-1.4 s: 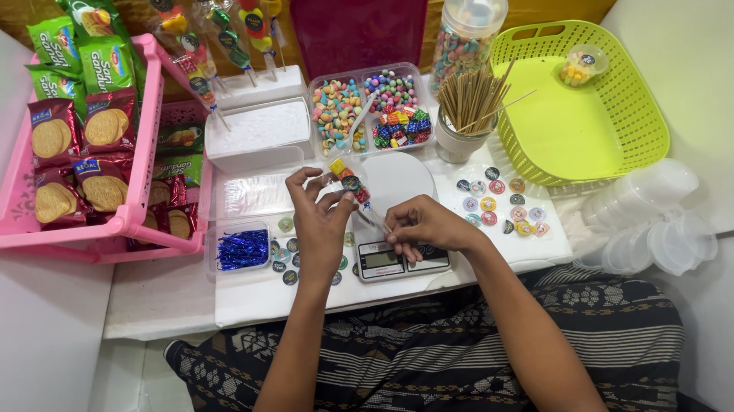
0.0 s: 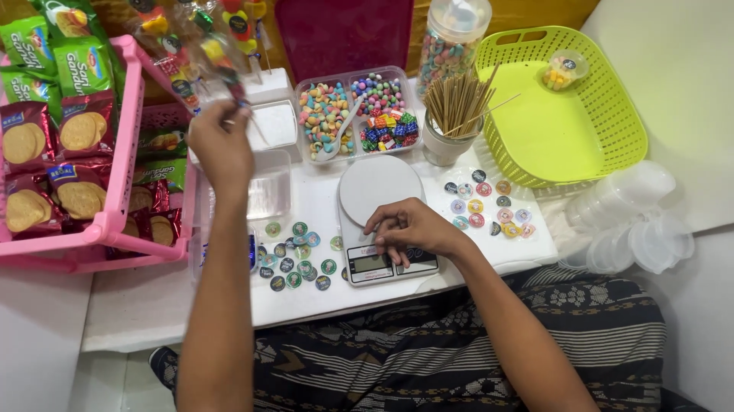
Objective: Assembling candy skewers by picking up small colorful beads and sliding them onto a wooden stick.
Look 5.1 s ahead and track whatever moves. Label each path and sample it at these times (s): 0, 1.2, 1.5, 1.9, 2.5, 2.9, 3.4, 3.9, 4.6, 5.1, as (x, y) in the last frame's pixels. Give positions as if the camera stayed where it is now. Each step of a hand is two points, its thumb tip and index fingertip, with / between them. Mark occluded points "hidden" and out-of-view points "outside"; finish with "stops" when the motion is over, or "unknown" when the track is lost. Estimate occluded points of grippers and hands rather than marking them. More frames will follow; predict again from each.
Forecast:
wrapped candy skewer with yellow top: (227, 73) (199, 80) stops
thin wooden skewer stick: hidden hidden hidden hidden hidden hidden hidden (479, 132) (533, 128) (442, 174)
left hand: (249, 113)/(241, 107) (218, 112)/(213, 108) (223, 117)/(211, 111) (219, 126)/(202, 113) (371, 214)/(377, 203) (385, 217)/(385, 204) (385, 218)/(385, 203) (384, 218)/(384, 203) (382, 222)/(382, 204) (388, 218)/(382, 213)
right hand: (380, 241)/(369, 233) (379, 237)/(368, 232) (380, 237)/(369, 232) (382, 237)/(369, 232) (385, 227)/(382, 236) (500, 129)/(502, 122) (475, 135)/(476, 131) (507, 124)/(506, 125) (587, 126)/(588, 129) (477, 159)/(487, 162)

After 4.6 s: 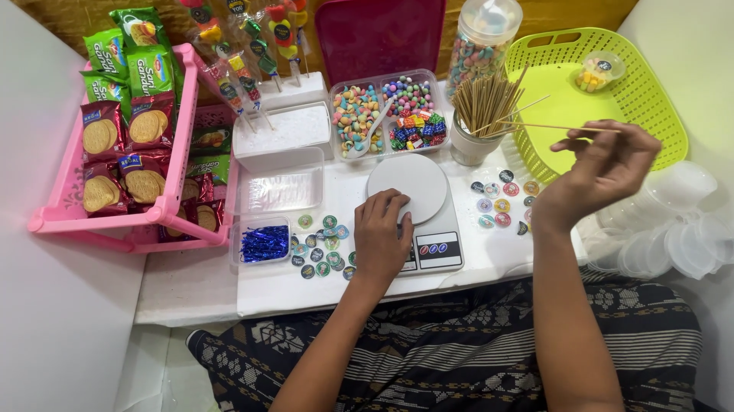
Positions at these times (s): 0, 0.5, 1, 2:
thin wooden skewer stick: (557, 127) (468, 174) (451, 181) (450, 183)
left hand: (406, 217)/(407, 200) (412, 213)/(407, 208) (408, 211)/(404, 211) (394, 127)/(405, 104)
right hand: (613, 125)/(614, 129) (503, 160)/(513, 163) (486, 172)/(488, 169) (484, 175)/(485, 170)

